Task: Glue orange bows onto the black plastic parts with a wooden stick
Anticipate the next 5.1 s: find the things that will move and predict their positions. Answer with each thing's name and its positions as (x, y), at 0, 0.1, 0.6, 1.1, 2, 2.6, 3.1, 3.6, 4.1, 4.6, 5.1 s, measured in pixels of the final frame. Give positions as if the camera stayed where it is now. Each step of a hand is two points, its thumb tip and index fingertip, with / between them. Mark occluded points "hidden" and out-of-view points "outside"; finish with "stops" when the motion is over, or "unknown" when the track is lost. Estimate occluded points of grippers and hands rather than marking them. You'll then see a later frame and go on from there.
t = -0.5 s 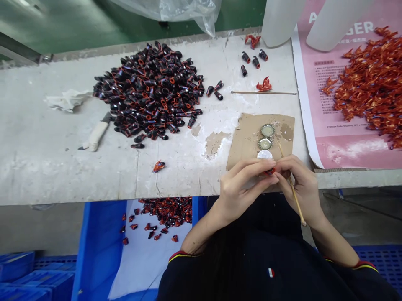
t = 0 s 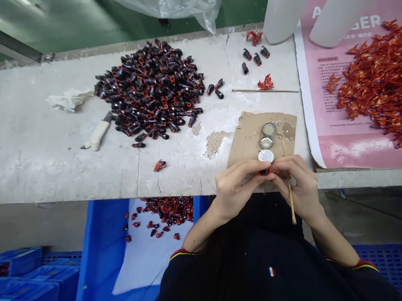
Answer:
wooden glue stick: (289, 182) (288, 183) (288, 185) (283, 179) (316, 169) (321, 166) (323, 159) (327, 156) (307, 160) (306, 162) (303, 165)
black plastic part: (264, 171) (263, 173) (260, 176) (227, 165) (187, 164) (167, 163) stops
orange plastic bow: (268, 173) (267, 173) (265, 177) (231, 165) (189, 165) (167, 165) stops
black plastic part: hidden hidden hidden hidden (184, 137) (240, 166) (250, 166) (254, 167) stops
left hand: (270, 176)/(272, 167) (269, 177)/(271, 167) (273, 188)/(266, 175) (235, 168)/(232, 158) (190, 142)/(189, 135) (251, 174)/(245, 162) (256, 173)/(258, 159) (266, 180)/(261, 162) (268, 179)/(261, 163) stops
right hand: (266, 173)/(269, 175) (266, 173)/(268, 175) (268, 178)/(261, 178) (260, 172)/(257, 157) (287, 160)/(282, 149) (317, 154)/(309, 145) (311, 146)/(308, 138) (330, 142)/(325, 135) (297, 152)/(293, 147) (298, 154)/(296, 149) (294, 156)/(292, 153)

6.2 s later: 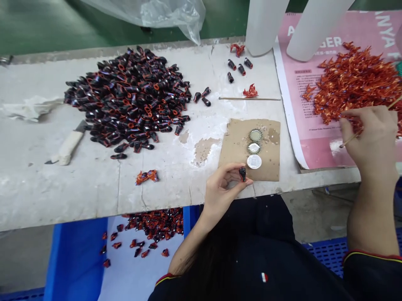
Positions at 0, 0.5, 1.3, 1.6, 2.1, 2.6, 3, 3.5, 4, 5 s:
wooden glue stick: (371, 123) (362, 132) (309, 145) (316, 147) (287, 195) (282, 188) (280, 186) (281, 184) (277, 184) (276, 169)
black plastic part: (242, 173) (243, 174) (243, 174) (243, 174) (251, 176) (254, 182) (253, 181) (256, 184) (252, 184) (221, 178)
orange plastic bow: hidden (333, 125) (284, 149) (291, 150) (256, 185) (258, 182) (255, 185) (259, 183) (257, 184) (226, 176)
left hand: (253, 182)/(245, 168) (254, 183)/(245, 169) (254, 182)/(246, 168) (253, 182)/(247, 168) (255, 180)/(255, 168) (262, 190)/(262, 177) (265, 188)/(260, 177) (263, 188)/(264, 182) (265, 193)/(260, 183) (238, 179)/(229, 171)
right hand: (333, 120)/(338, 112) (332, 124)/(337, 125) (288, 151)/(280, 146) (293, 155)/(293, 155) (257, 190)/(259, 193) (257, 182)/(260, 185) (257, 182)/(259, 185) (258, 181)/(260, 187) (255, 184)/(251, 180) (259, 169)/(251, 158)

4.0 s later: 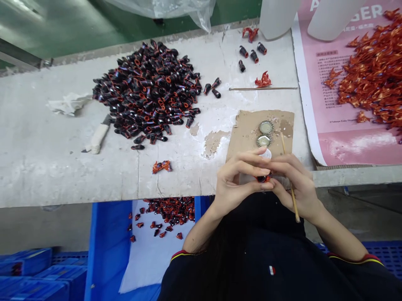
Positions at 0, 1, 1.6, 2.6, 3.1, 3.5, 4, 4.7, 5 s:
wooden glue stick: (290, 179) (289, 163) (305, 157) (316, 153) (302, 158) (298, 157) (296, 159) (299, 158) outside
black plastic part: (261, 178) (234, 168) hidden (180, 156) stops
orange plastic bow: (267, 178) (239, 166) hidden (181, 158) stops
black plastic part: hidden hidden (187, 122) (242, 166) (253, 170) (253, 170) (252, 168) (250, 168) (248, 167)
left hand: (275, 188)/(270, 177) (247, 172)/(238, 164) (188, 131)/(187, 125) (253, 173)/(248, 158) (264, 178)/(258, 162) (264, 178)/(259, 162) (262, 176)/(257, 162) (261, 175)/(255, 160) (257, 174)/(252, 160)
right hand: (265, 178)/(261, 173) (270, 163)/(262, 151) (306, 157)/(284, 133) (315, 141)/(318, 130) (297, 148)/(297, 140) (293, 149)/(292, 142) (289, 150)/(290, 145) (303, 147)/(300, 142) outside/(386, 100)

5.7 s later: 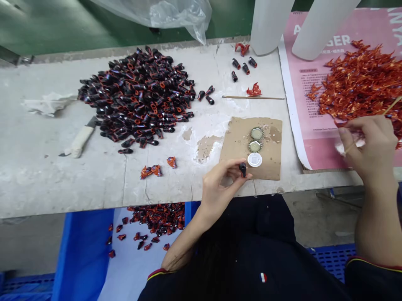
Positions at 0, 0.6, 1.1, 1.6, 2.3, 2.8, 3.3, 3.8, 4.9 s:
wooden glue stick: (384, 113) (282, 179) (281, 177) (279, 176) (279, 177) (278, 172) (294, 170) (304, 173) (289, 173)
black plastic part: (242, 169) (258, 170) (259, 176) (261, 178) (253, 182) (234, 172) (162, 172) (162, 173) (165, 198)
orange plastic bow: (339, 124) (260, 174) (262, 176) (264, 177) (259, 183) (240, 172) (189, 174) (154, 174) (170, 192)
left hand: (251, 175)/(248, 162) (256, 173)/(266, 164) (270, 183)/(265, 170) (265, 181)/(270, 173) (265, 192)/(263, 180) (248, 180)/(244, 169) (165, 155)/(164, 146) (155, 141)/(158, 134) (170, 197)/(157, 198)
right hand: (333, 131)/(337, 134) (261, 178)/(265, 183) (261, 177)/(263, 179) (257, 177)/(261, 181) (261, 182)/(253, 186) (253, 179)/(250, 163) (282, 164)/(272, 153) (288, 165)/(279, 153) (278, 164)/(265, 158)

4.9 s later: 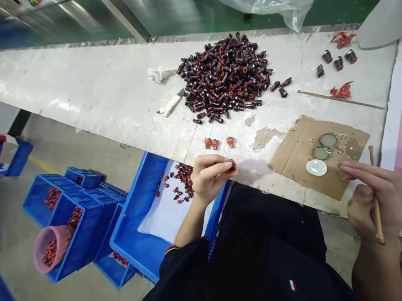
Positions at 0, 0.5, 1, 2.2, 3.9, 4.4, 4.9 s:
wooden glue stick: (376, 195) (384, 199) outside (386, 185) (378, 185) outside outside
black plastic part: (231, 167) (221, 145) stops
orange plastic bow: (234, 165) (215, 147) (220, 145) stops
black plastic part: hidden hidden (274, 162) (308, 177) stops
left hand: (237, 169)/(229, 165) (221, 150)/(221, 137) (282, 169)/(288, 157) (317, 191)/(321, 172) (310, 187)/(317, 170) stops
right hand: (353, 181)/(349, 168) (358, 183)/(357, 167) (382, 190)/(387, 167) (388, 175)/(375, 173) (378, 175)/(365, 175) outside outside

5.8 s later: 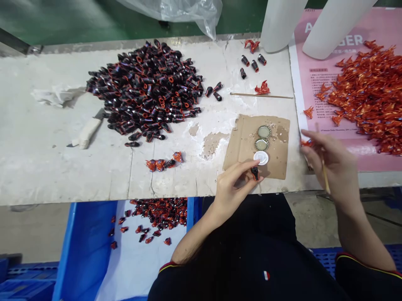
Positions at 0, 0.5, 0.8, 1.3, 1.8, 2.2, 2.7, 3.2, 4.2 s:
wooden glue stick: (324, 170) (306, 202) (294, 196) (297, 202) (289, 199) (278, 189) (266, 183) (265, 178) (297, 183)
black plastic part: (254, 172) (258, 171) (261, 172) (264, 178) (267, 185) (255, 183) (243, 184) (238, 179) (147, 170)
orange plastic bow: (307, 143) (270, 178) (266, 176) (268, 181) (270, 185) (259, 183) (249, 184) (244, 177) (147, 167)
left hand: (262, 179)/(263, 163) (260, 175)/(265, 162) (262, 174)/(268, 163) (275, 194)/(283, 179) (275, 193)/(277, 180) (263, 188)/(265, 180) (256, 197)/(251, 182) (251, 185)/(244, 177) (164, 159)/(160, 148)
right hand: (299, 150)/(301, 135) (270, 181)/(270, 177) (263, 180)/(268, 185) (264, 183)/(268, 190) (261, 185)/(265, 189) (253, 182)/(256, 182) (247, 187)/(238, 188) (244, 180)/(237, 171) (271, 169)/(265, 157)

